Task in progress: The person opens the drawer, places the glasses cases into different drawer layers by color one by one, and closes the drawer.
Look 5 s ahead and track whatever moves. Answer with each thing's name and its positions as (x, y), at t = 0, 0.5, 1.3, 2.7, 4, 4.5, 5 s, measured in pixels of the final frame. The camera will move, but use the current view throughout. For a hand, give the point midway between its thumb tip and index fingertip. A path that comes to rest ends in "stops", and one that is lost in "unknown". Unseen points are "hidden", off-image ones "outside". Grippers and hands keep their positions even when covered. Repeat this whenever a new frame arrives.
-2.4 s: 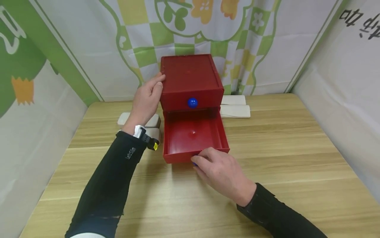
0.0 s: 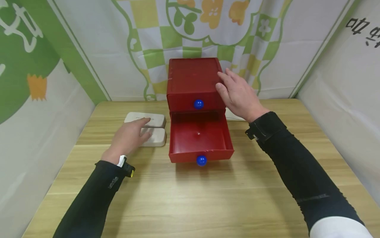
white glasses case: (146, 137) (146, 137) (151, 133) (152, 134) (150, 125) (183, 120) (225, 121)
left hand: (147, 125) (148, 131) (148, 136) (146, 137) (133, 133) (144, 129) (163, 128)

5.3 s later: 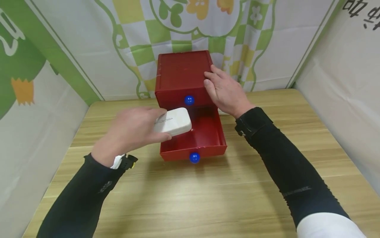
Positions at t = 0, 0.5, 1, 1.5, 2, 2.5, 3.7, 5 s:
white glasses case: (164, 124) (175, 124) (180, 124) (184, 121) (187, 120) (188, 121) (191, 125) (189, 126)
left hand: (163, 127) (174, 127) (179, 128) (185, 126) (188, 125) (189, 126) (191, 129) (189, 130)

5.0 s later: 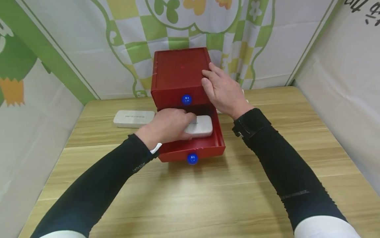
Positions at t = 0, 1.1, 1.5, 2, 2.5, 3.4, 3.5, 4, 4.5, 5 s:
left hand: (187, 130) (179, 131) (179, 126) (179, 124) (178, 124) (177, 123) (176, 121) (167, 112) (149, 109) (136, 112)

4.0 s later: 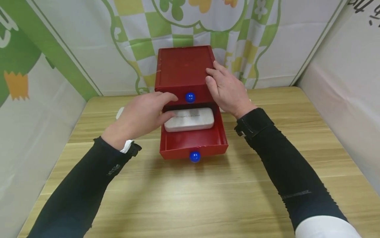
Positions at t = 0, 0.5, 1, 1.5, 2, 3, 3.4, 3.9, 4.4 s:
white glasses case: (131, 115) (131, 115) (131, 115) (131, 115) (131, 115) (141, 114) (140, 114) (141, 116) (142, 117)
left hand: (171, 110) (153, 107) (139, 110) (138, 112) (139, 115) (139, 119) (138, 119) (137, 120) (135, 121)

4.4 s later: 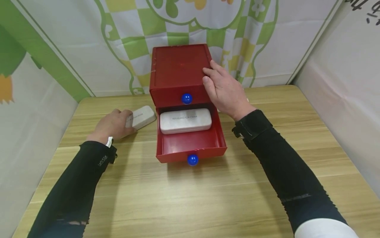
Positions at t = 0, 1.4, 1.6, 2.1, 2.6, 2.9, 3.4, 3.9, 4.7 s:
white glasses case: (136, 120) (131, 127) (129, 125) (120, 121) (115, 121) (114, 125) (125, 131) (140, 134) (168, 131)
left hand: (130, 122) (126, 132) (124, 130) (115, 127) (110, 127) (110, 130) (120, 133) (135, 136) (160, 132)

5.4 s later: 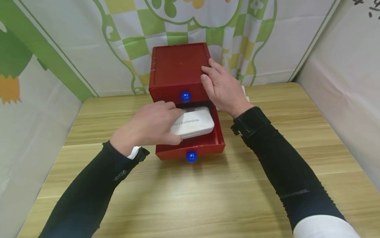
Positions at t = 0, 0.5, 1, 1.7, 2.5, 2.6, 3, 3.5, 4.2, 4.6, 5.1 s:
white glasses case: (185, 126) (188, 126) (190, 128) (191, 134) (189, 135) stops
left hand: (176, 127) (180, 129) (182, 131) (182, 136) (180, 138) (179, 138) (177, 140) (177, 140) (179, 137) (180, 136) (185, 137)

